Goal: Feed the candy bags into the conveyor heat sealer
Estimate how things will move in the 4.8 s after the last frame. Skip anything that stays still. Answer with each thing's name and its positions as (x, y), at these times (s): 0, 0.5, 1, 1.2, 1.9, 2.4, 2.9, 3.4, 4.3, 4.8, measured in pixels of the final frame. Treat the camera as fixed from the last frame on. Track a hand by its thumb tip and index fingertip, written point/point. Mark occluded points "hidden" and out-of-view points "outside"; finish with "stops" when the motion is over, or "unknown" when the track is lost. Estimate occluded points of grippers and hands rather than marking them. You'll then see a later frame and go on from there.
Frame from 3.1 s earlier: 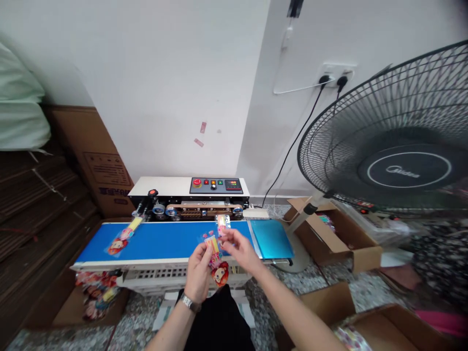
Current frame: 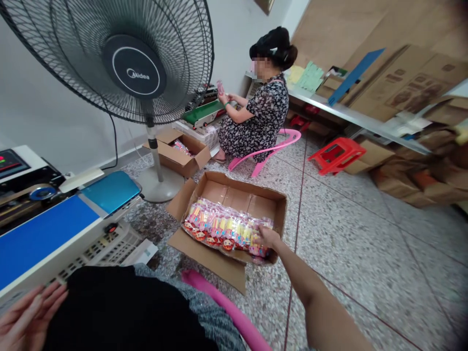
bunch of colorful candy bags: (257, 240) (262, 241) (255, 237) (225, 234) (124, 282) (71, 304) (38, 322) (25, 325) outside outside
thin yellow candy stick: hidden hidden hidden hidden (81, 269) (34, 273) outside outside hidden hidden
right hand: (256, 242)/(258, 231) (257, 233)/(259, 227) (253, 224)/(258, 219) (222, 228)/(227, 219) (119, 283)/(114, 265) (66, 304)/(63, 285) outside outside outside outside

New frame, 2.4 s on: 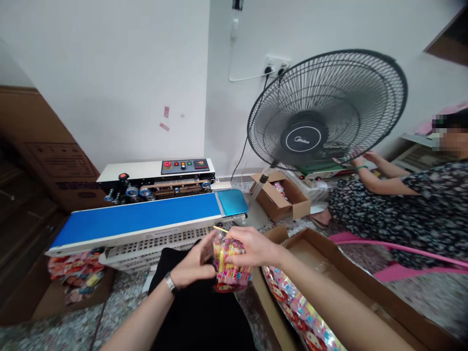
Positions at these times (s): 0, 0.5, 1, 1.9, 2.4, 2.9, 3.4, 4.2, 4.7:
bunch of colorful candy bags: (232, 263) (219, 259) (206, 253) (199, 260) (195, 252) (186, 229) (186, 218) (180, 216) (180, 216)
thin yellow candy stick: (221, 230) (207, 211) (227, 217) hidden hidden hidden hidden hidden hidden
clear candy bag with cartoon face: hidden hidden hidden hidden hidden (198, 225) (203, 212) (206, 199) (167, 197)
left hand: (216, 266)/(221, 232) (225, 276)/(225, 248) (209, 267)/(211, 250) (209, 273)/(210, 253) (202, 263)/(203, 246) (196, 236)/(193, 223) (194, 221)/(191, 212) (189, 220)/(187, 213) (191, 218)/(188, 211)
right hand: (227, 260)/(228, 247) (209, 243)/(204, 228) (238, 221)/(227, 212) (208, 249)/(198, 250) (218, 225)/(215, 208) (203, 221)/(206, 209) (206, 208)/(206, 205) (207, 190)/(210, 186) (200, 202)/(199, 202)

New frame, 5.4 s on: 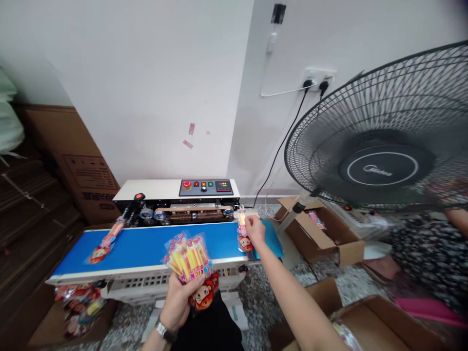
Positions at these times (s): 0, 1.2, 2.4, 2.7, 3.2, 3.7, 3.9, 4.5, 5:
bunch of colorful candy bags: (192, 267) (194, 270) (190, 264) (190, 268) (189, 269) (185, 265) (180, 269) (190, 269) (185, 269)
clear candy bag with cartoon face: (244, 234) (120, 247) hidden hidden hidden hidden hidden hidden hidden
clear candy bag with cartoon face: hidden hidden (212, 258) (214, 265) (212, 268) (218, 256) (241, 235) (208, 231) (208, 231)
left hand: (205, 276)/(200, 260) (207, 282)/(203, 260) (203, 270)/(198, 254) (204, 275)/(200, 257) (202, 277)/(198, 257) (200, 268)/(193, 252) (195, 271)/(188, 257) (202, 275)/(197, 256) (200, 273)/(198, 259)
right hand: (247, 218)/(245, 220) (215, 250)/(212, 247) (216, 254)/(216, 253) (215, 251)/(214, 242) (216, 249)/(211, 241) (226, 247)/(223, 246) (245, 225)/(244, 224) (213, 247)/(210, 245) (240, 227)/(240, 225)

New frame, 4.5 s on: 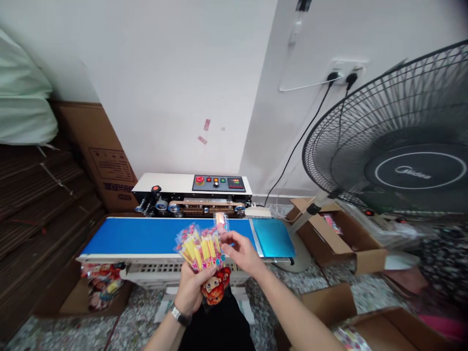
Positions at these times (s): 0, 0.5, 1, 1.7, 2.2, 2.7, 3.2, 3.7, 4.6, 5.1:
clear candy bag with cartoon face: hidden (249, 233) (236, 231) (168, 228) (168, 228) hidden hidden hidden hidden hidden
clear candy bag with cartoon face: hidden hidden hidden (219, 260) (220, 268) (219, 258) (255, 233) (231, 227) stops
clear candy bag with cartoon face: hidden hidden hidden hidden hidden hidden (208, 270) (212, 263) (243, 230) (195, 229)
left hand: (216, 266)/(210, 248) (214, 265)/(211, 251) (216, 265)/(212, 252) (219, 269)/(216, 250) (222, 278)/(217, 260) (219, 266)/(214, 249) (211, 261)/(208, 250) (214, 254)/(210, 243) (208, 255)/(209, 246) (213, 258)/(212, 242)
right hand: (226, 241)/(223, 239) (253, 224)/(252, 222) (236, 224)/(236, 217) (222, 251)/(215, 234) (222, 256)/(213, 251) (225, 250)/(224, 234) (255, 222)/(257, 219) (227, 241)/(228, 224) (243, 223)/(246, 214) (224, 247)/(222, 239)

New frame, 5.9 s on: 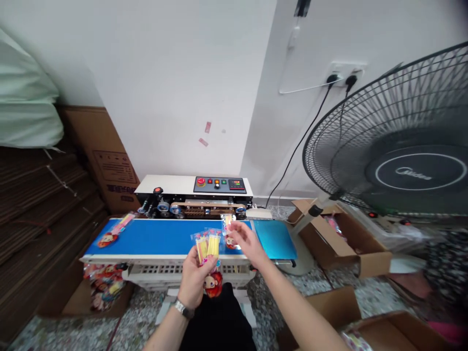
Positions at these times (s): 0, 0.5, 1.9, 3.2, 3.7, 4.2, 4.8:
clear candy bag with cartoon face: hidden (215, 258) (191, 232) hidden hidden hidden hidden
clear candy bag with cartoon face: hidden hidden (215, 270) (214, 230) hidden hidden hidden
left hand: (216, 256)/(210, 244) (218, 257)/(211, 244) (214, 255)/(218, 252) (217, 290)/(215, 279) (218, 293)/(216, 283) stops
right hand: (233, 230)/(230, 221) (224, 246)/(222, 232) (220, 252)/(215, 243) (328, 275)/(330, 256) outside outside (351, 346)/(358, 348)

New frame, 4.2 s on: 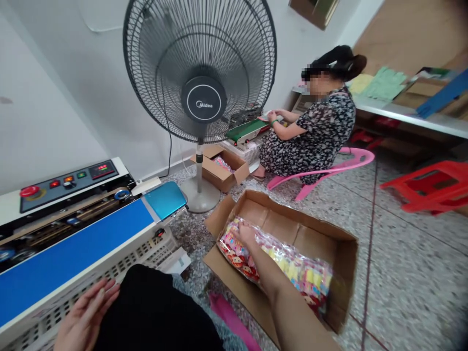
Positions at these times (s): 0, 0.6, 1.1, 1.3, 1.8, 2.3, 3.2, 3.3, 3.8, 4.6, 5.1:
bunch of colorful candy bags: (235, 244) (232, 243) (235, 244) (237, 238) (178, 283) (134, 300) (64, 291) (63, 291) (66, 288) (53, 297) (66, 284)
clear candy bag with cartoon face: hidden hidden hidden hidden hidden hidden (100, 269) (98, 268) (95, 273) (82, 285) (120, 235)
left hand: (105, 289)/(107, 280) (106, 288)/(107, 280) (107, 287)/(108, 279) (114, 282)/(114, 272) (162, 283)/(172, 253) (128, 284)/(119, 269) (64, 290)/(70, 272) (72, 283)/(74, 269) (76, 279)/(75, 266) (65, 284)/(62, 273) (70, 278)/(61, 271)
right hand: (232, 229)/(238, 225) (230, 228)/(234, 225) (233, 223)/(237, 221) (238, 217)/(240, 213) (147, 267)/(146, 248) (53, 304)/(53, 279) (95, 266)/(103, 236) (92, 267)/(99, 243) (96, 259)/(99, 252) (74, 265)/(63, 252) (118, 218)/(123, 217)

